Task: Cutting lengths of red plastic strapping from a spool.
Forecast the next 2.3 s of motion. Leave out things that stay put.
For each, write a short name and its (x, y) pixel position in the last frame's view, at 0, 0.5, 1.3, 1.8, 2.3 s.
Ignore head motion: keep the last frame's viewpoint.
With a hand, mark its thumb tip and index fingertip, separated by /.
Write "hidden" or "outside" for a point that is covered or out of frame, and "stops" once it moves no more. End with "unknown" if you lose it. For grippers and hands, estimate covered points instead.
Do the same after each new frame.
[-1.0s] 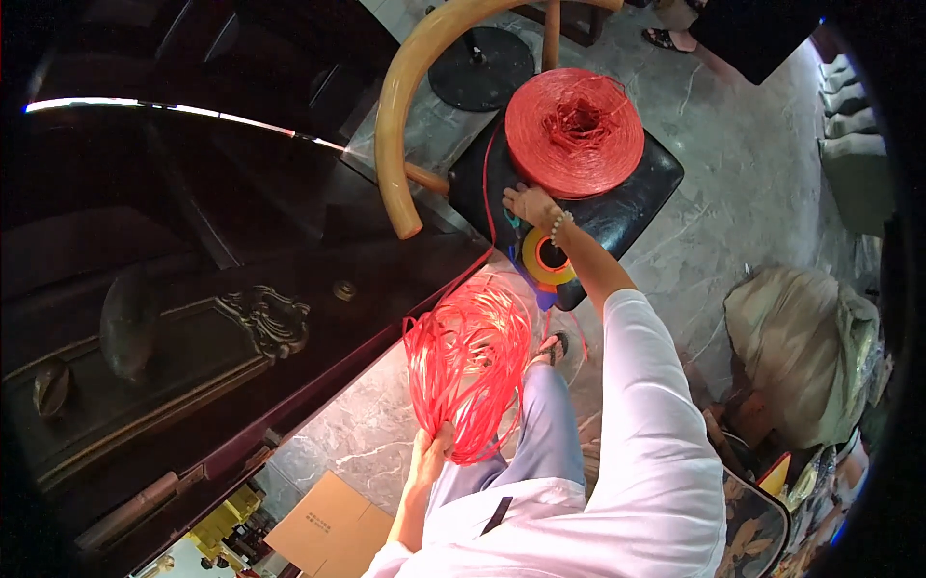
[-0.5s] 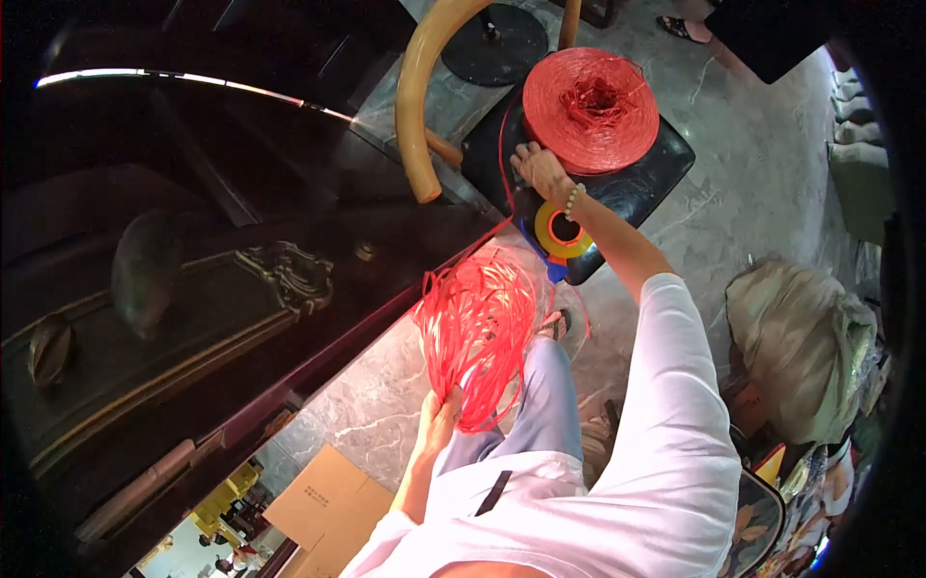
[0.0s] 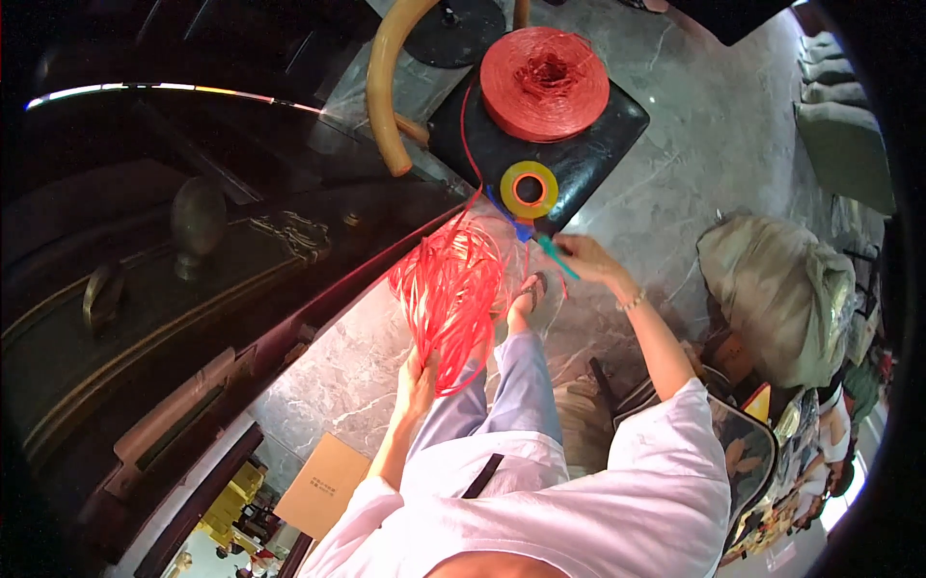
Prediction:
bundle of red plastic strapping: (449, 299) (440, 304) (437, 340) (455, 307) (454, 280)
teal-handled scissors: (551, 251) (530, 286) (597, 314) (574, 298) (556, 268)
left hand: (431, 355)/(435, 357) (416, 368)/(416, 353) (373, 382)/(371, 388) (358, 342)/(361, 356) (375, 310)/(378, 321)
right hand: (542, 253)/(557, 258) (522, 290)/(539, 314) (590, 318)/(591, 314) (567, 302)/(576, 301) (553, 276)/(562, 273)

